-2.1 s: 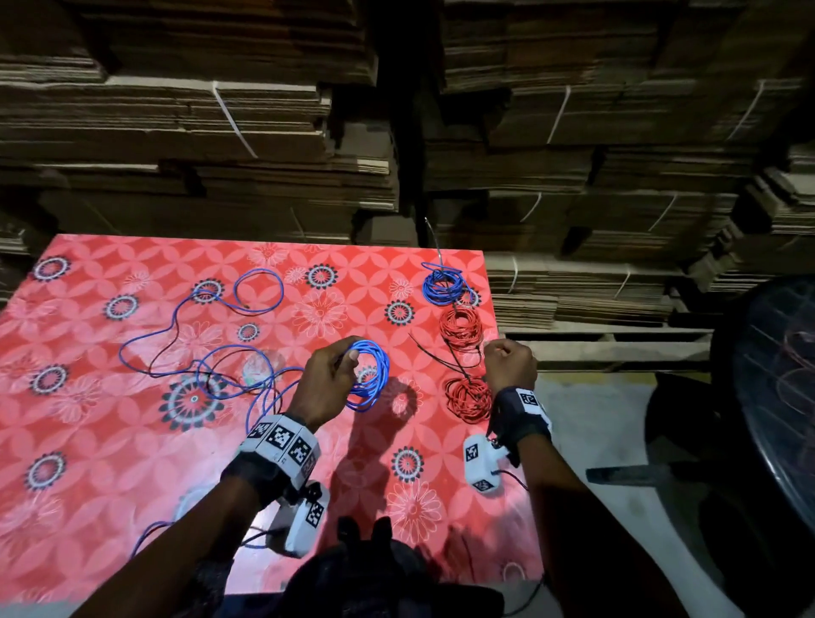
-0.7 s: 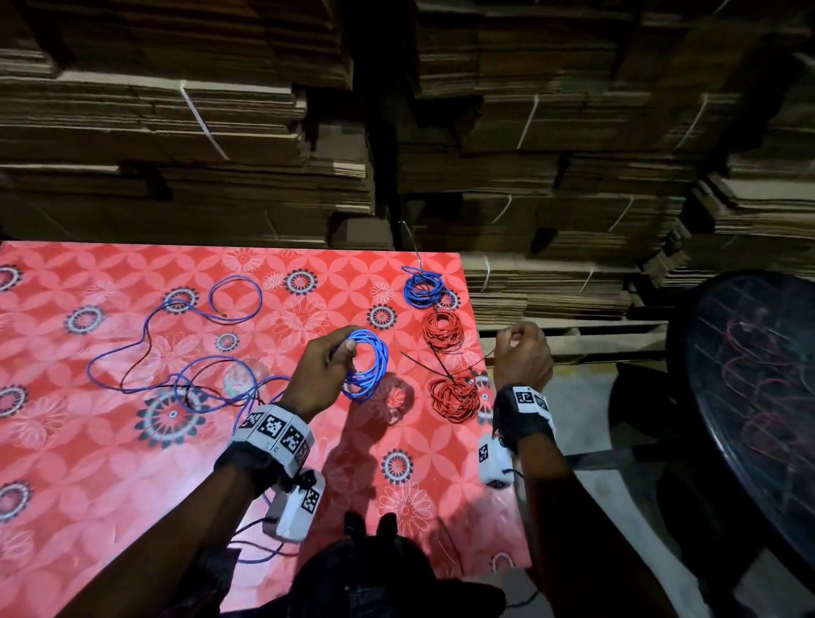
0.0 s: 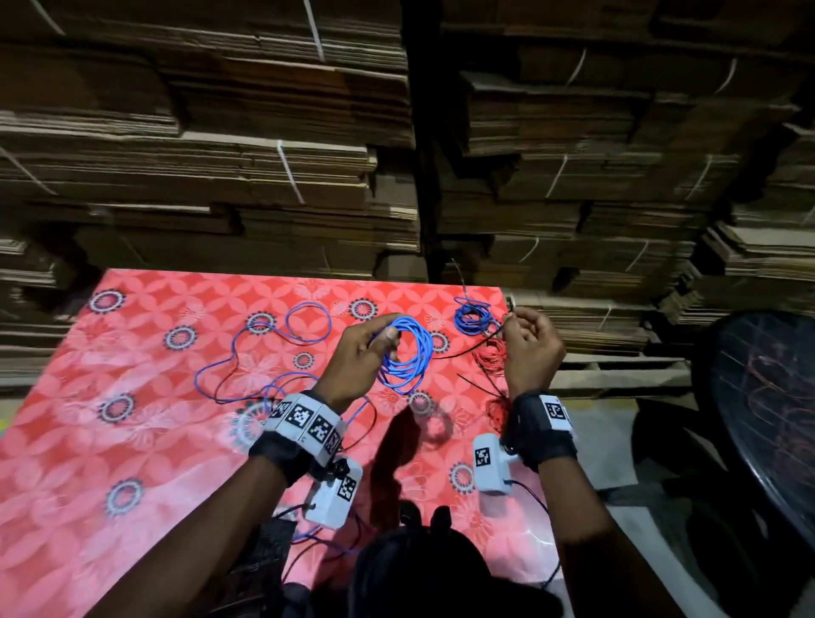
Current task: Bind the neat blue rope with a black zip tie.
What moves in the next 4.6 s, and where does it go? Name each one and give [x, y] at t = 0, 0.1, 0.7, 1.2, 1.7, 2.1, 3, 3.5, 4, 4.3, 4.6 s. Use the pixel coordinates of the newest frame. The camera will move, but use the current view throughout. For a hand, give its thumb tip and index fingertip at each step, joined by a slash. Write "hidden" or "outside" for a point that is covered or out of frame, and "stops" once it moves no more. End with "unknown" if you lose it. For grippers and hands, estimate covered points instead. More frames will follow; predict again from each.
coiled blue rope: [405, 354] [401, 355] [399, 350] [379, 343] [373, 338] [372, 344] [349, 336] [357, 344] [349, 329] stops
black zip tie: [480, 343] [479, 336] [431, 312] [390, 317] [383, 313] [384, 304] [346, 352] [371, 307] [360, 341] [357, 344] [348, 339]
left hand: [395, 327]/[410, 322] [392, 326]/[408, 320] [387, 319]/[406, 311] [362, 319]/[379, 306] [357, 316]/[363, 290] [359, 325]/[365, 293] [328, 319]/[338, 296] [338, 324]/[348, 298] [326, 313]/[337, 288] stops
right hand: [511, 318]/[512, 314] [509, 314]/[510, 310] [438, 310]/[442, 304] [397, 315]/[386, 305] [374, 326]/[376, 301] [374, 324]/[375, 308] [353, 371]/[339, 352] [370, 321]/[369, 304] [366, 337]/[362, 342] stops

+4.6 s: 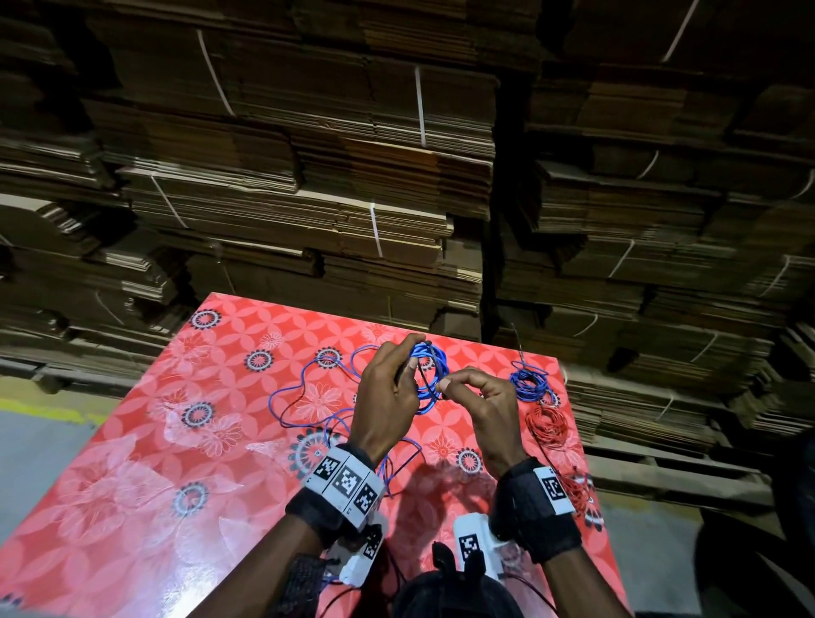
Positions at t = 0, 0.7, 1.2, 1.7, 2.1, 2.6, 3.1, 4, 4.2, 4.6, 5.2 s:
coiled blue rope: [428, 375] [432, 384] [430, 388] [422, 387] [420, 386] [416, 386] [415, 387] [415, 391] stops
black zip tie: [427, 381] [440, 361] [449, 355] [433, 353] [427, 354] [423, 353] [422, 353] [417, 349] [416, 349] [418, 351] [421, 353]
left hand: [411, 356]/[420, 332] [421, 363]/[436, 347] [423, 357]/[435, 352] [418, 360]/[427, 347] [419, 353]/[420, 337] [415, 353]/[414, 330] [414, 353]/[414, 332] [412, 352]/[413, 330] [411, 353]/[413, 331] [411, 357]/[413, 333] [412, 361]/[418, 342]
right hand: [444, 384]/[439, 388] [444, 376]/[441, 386] [446, 364]/[446, 359] [440, 363]/[438, 352] [438, 369]/[433, 371] [433, 370]/[428, 370] [431, 367]/[426, 366] [426, 360]/[420, 362] [426, 362]/[420, 364] [426, 359]/[420, 363] [427, 359]/[423, 371]

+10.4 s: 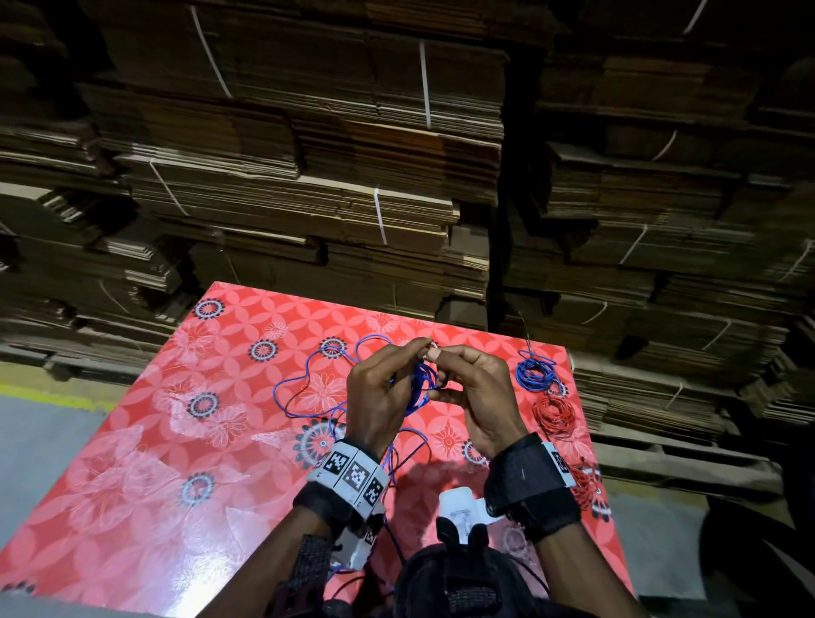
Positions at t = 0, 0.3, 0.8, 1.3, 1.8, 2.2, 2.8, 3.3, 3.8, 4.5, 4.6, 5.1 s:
coiled blue rope: [420, 385] [420, 387] [426, 394] [423, 397] [426, 403] [424, 402] [423, 401] [421, 401] [421, 403] [427, 410] stops
black zip tie: [429, 347] [429, 350] [433, 357] [431, 359] [435, 359] [432, 357] [433, 360] [432, 362] [433, 364] stops
left hand: [407, 362]/[426, 337] [406, 369]/[428, 339] [414, 368]/[432, 347] [421, 364]/[426, 345] [426, 364]/[430, 347] [424, 363]/[427, 345] [424, 364]/[432, 349] [421, 367]/[428, 350] [421, 371]/[430, 353] [426, 379]/[436, 363] stops
right hand: [430, 354]/[426, 358] [431, 356]/[428, 362] [436, 360]/[437, 368] [436, 360]/[436, 366] [441, 362]/[438, 367] [438, 362]/[435, 367] [436, 365]/[430, 369] [437, 367]/[427, 369] [437, 368]/[435, 374] [443, 375]/[437, 379] stops

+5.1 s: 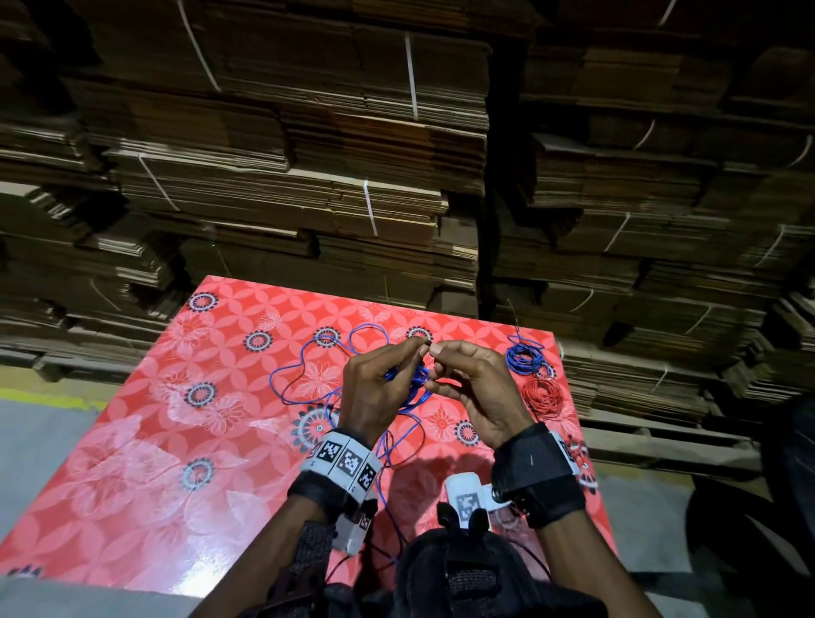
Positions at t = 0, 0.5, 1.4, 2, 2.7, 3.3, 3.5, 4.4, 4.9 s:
coiled blue rope: [414, 385] [413, 386] [409, 384] [416, 381] [411, 355] [412, 356] [412, 360] [412, 368] [413, 375]
black zip tie: [428, 345] [427, 350] [412, 340] [417, 336] [414, 314] [419, 319] [418, 323] [419, 334] [419, 337]
left hand: [417, 351]/[422, 337] [417, 357]/[424, 342] [404, 345]/[407, 331] [410, 343]/[413, 326] [406, 321]/[406, 306] [411, 323]/[414, 311] [411, 327]/[414, 314] [412, 337]/[415, 327] [412, 339]/[418, 335]
right hand: [433, 348]/[430, 352] [429, 354]/[430, 360] [421, 348]/[420, 338] [425, 347]/[425, 337] [422, 322]/[419, 313] [428, 326]/[423, 315] [427, 330]/[421, 319] [424, 341]/[423, 332] [425, 344]/[423, 335]

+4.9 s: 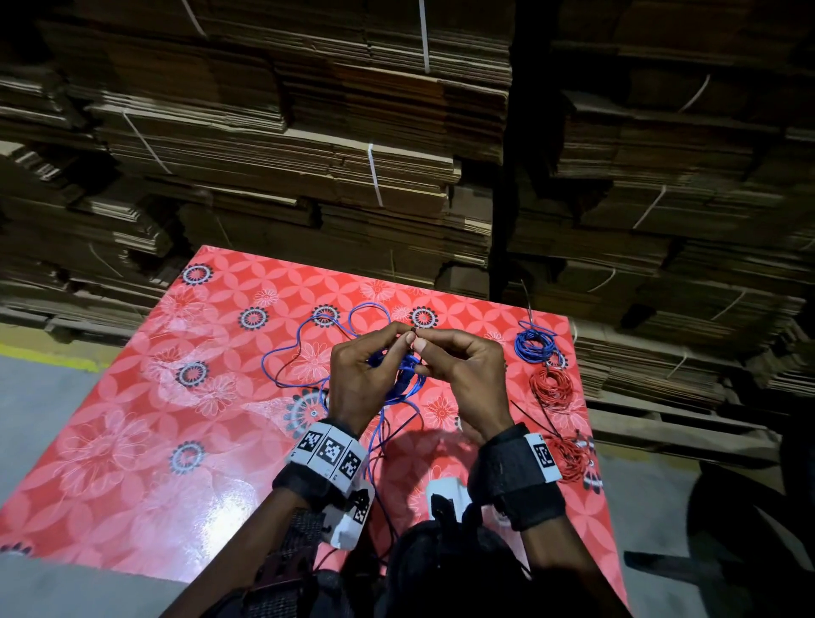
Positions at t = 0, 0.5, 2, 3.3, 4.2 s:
coiled blue rope: [406, 376] [402, 376] [402, 383] [402, 387] [408, 397]
black zip tie: [414, 334] [410, 333] [413, 336] [410, 339] [425, 353]
left hand: [406, 336]/[413, 331] [404, 337]/[412, 324] [404, 338]/[410, 327] [402, 340]/[410, 336] [413, 354]/[411, 354]
right hand: [421, 343]/[419, 332] [416, 342]/[415, 331] [419, 342]/[417, 334] [417, 347]/[413, 335] [434, 334]/[439, 320]

